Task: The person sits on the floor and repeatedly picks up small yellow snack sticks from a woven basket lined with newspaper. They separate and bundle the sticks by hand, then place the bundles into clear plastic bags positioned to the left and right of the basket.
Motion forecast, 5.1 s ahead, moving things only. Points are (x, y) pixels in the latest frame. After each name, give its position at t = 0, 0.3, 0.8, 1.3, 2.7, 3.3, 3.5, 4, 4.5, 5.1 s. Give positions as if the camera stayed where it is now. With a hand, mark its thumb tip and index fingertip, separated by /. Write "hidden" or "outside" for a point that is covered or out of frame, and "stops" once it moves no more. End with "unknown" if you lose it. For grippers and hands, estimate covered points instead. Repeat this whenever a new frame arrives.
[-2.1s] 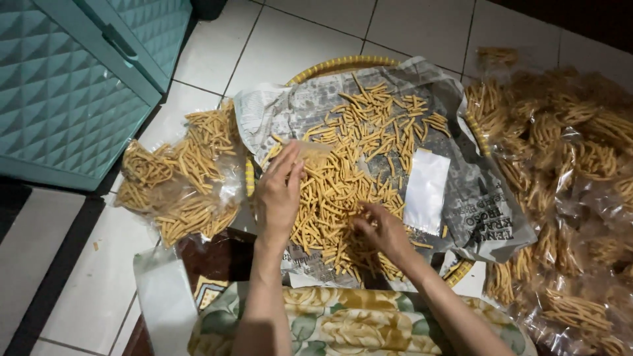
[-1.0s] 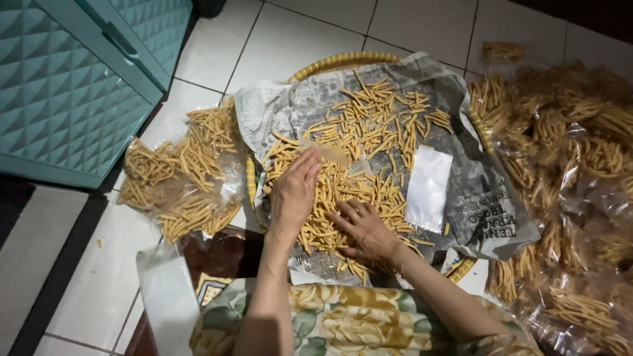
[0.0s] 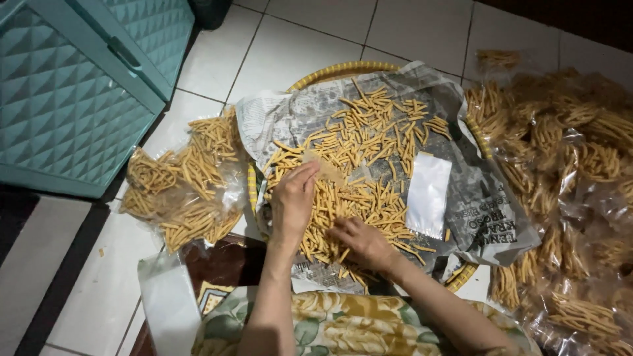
clear plastic bag: (322, 170) (325, 176) (346, 188) (356, 192) (364, 196) stops
handful of yellow snack sticks: (351, 239) (373, 239) (409, 240) (409, 234) (401, 229) (401, 229) (398, 230) (398, 229) (391, 220) hidden
left hand: (313, 177)/(317, 167) (317, 186)/(326, 180) (346, 201)/(358, 191) (354, 209)/(369, 195) (370, 223)/(378, 196) (370, 221)/(382, 193) (368, 220)/(378, 194) (374, 223)/(387, 201) (371, 229)/(387, 201) (366, 214)/(382, 188)
right hand: (342, 253)/(327, 231) (371, 228)/(370, 218) (404, 225)/(376, 210) (405, 213)/(379, 196) (398, 213)/(391, 191) (406, 215)/(401, 194) (398, 221)/(393, 195) (400, 209)/(392, 190) (413, 200)/(397, 188) (434, 202)/(438, 175)

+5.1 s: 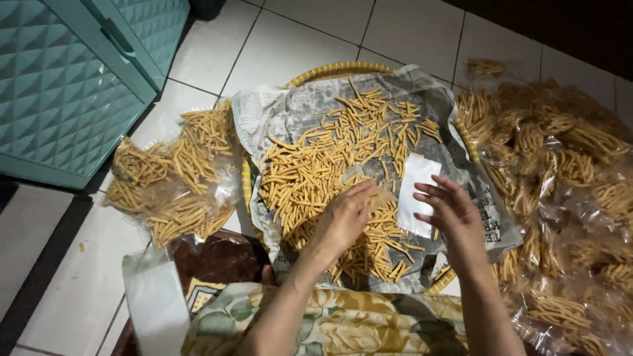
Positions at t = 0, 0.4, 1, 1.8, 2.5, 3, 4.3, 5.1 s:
clear plastic bag: (366, 194) (354, 188) (350, 182) (349, 186) (359, 192) (365, 194) (405, 237) (403, 257)
handful of yellow snack sticks: hidden (359, 232) (344, 233) (371, 238) (409, 232) (406, 223) hidden hidden
left hand: (365, 211)/(381, 187) (343, 203)/(353, 174) (345, 197)/(353, 169) (342, 197)/(352, 170) (356, 207)/(364, 179) (369, 215)/(382, 193) (400, 264)/(406, 230) (408, 272)/(406, 238)
right hand: (431, 201)/(435, 175) (341, 272)/(341, 217) (327, 255)/(326, 223) (366, 232)/(356, 220) (407, 227)/(392, 209) (408, 216)/(396, 212) (435, 213)/(422, 201) (448, 243)/(421, 226)

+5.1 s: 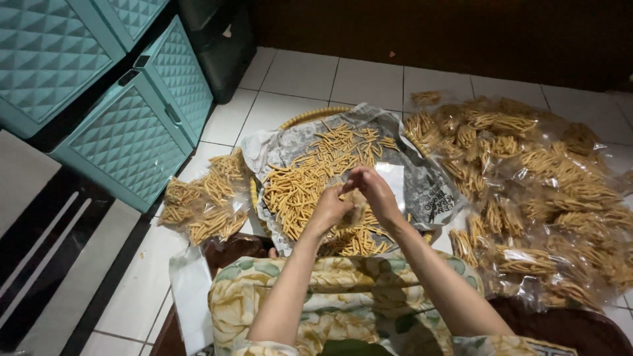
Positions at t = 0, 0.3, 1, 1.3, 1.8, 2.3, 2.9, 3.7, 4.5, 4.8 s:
clear plastic bag: (350, 201) (356, 207) (349, 207) (345, 208) (343, 205) (334, 203) (327, 197) (330, 204) (339, 202) (343, 201)
handful of yellow snack sticks: hidden hidden hidden hidden hidden hidden (358, 214) (368, 202) (343, 196) hidden
left hand: (360, 216)/(359, 198) (351, 210)/(356, 190) (346, 202)/(360, 192) (337, 198)/(352, 190) (335, 197)/(346, 194) (326, 198)/(337, 190) (319, 197)/(328, 187) (322, 205)/(329, 193) (339, 208)/(343, 196) (341, 205)/(344, 191)
right hand: (364, 174)/(349, 171) (365, 183)/(350, 185) (364, 212)/(358, 203) (353, 211)/(355, 212) (353, 204)/(353, 207) (393, 207)/(391, 189) (363, 235)/(346, 213) (363, 205)/(361, 196) (346, 204)/(336, 187) (356, 201)/(346, 189)

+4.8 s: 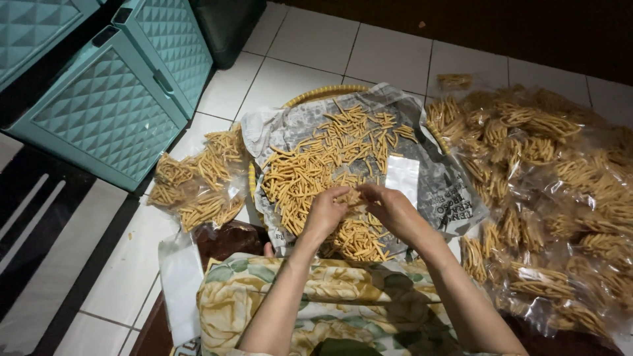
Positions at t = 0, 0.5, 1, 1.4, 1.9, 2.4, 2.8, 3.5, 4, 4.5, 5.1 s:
clear plastic bag: (351, 206) (355, 203) (348, 212) (344, 208) (354, 208) (355, 213) (351, 207) (320, 202) (247, 176) (192, 148) (189, 164)
left hand: (348, 210)/(353, 192) (350, 210)/(361, 193) (343, 200)/(359, 194) (336, 189)/(351, 182) (361, 239)/(355, 220) (360, 244)/(356, 221) (360, 241)/(349, 223) (345, 232)/(333, 223) (255, 170)/(245, 167) (191, 135)/(177, 133) (212, 185)/(209, 177)
right hand: (366, 209)/(356, 193) (362, 191)/(356, 177) (360, 218)/(359, 216) (361, 206)/(359, 207) (380, 183)/(376, 197) (370, 206)/(365, 199) (384, 194)/(374, 186) (338, 166)/(346, 154) (404, 212)/(420, 204) (401, 203)/(423, 205) (415, 203)/(420, 209)

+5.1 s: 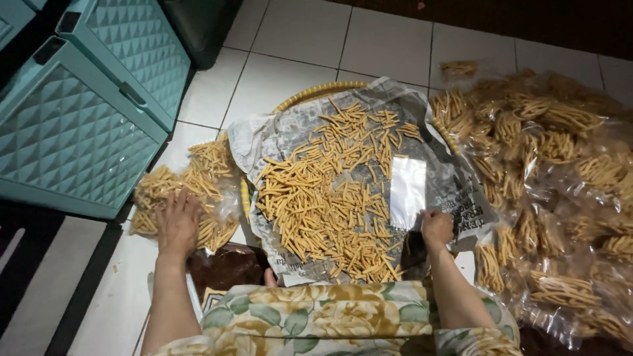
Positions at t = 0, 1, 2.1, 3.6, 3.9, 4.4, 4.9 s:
clear plastic bag: hidden (345, 254) (352, 271) (307, 208) (285, 195) (292, 193) (298, 196)
left hand: (199, 210)/(196, 200) (343, 249)/(345, 243) (353, 256)/(347, 259) (295, 226)/(293, 205) (288, 223)/(277, 202) (294, 225)/(290, 205) (299, 225)/(299, 211)
right hand: (422, 210)/(428, 216) (353, 257)/(363, 220) (356, 260)/(365, 265) (349, 280)/(357, 254) (313, 268)/(303, 245) (343, 245)/(338, 238) (350, 242)/(337, 225)

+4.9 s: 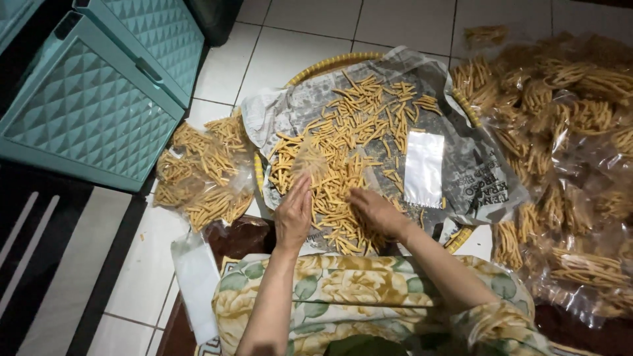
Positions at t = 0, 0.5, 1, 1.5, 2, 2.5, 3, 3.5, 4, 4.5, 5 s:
clear plastic bag: (309, 165) (310, 166) (310, 168) (310, 168) (313, 171) (324, 181) (349, 201) (367, 202) (375, 202) stops
handful of yellow snack sticks: hidden (354, 223) (354, 223) (354, 223) (358, 220) (394, 226) (377, 221) (396, 239) (404, 240) (401, 242) (399, 226)
left hand: (310, 194)/(311, 181) (309, 194)/(310, 182) (308, 196)/(311, 184) (306, 199)/(312, 184) (308, 200)/(313, 190) (327, 204)/(332, 191) (352, 219)/(349, 198) (362, 220)/(365, 196) (371, 225)/(378, 196) (371, 225)/(378, 195) (375, 224)/(383, 194)
right hand: (362, 214)/(350, 198) (339, 246)/(358, 202) (341, 238)/(334, 208) (344, 231)/(332, 212) (356, 214)/(347, 204) (380, 200)/(364, 195) (372, 201)/(363, 190) (386, 214)/(374, 203) (386, 209)/(382, 208) (386, 202)/(384, 206) (396, 205)/(397, 205)

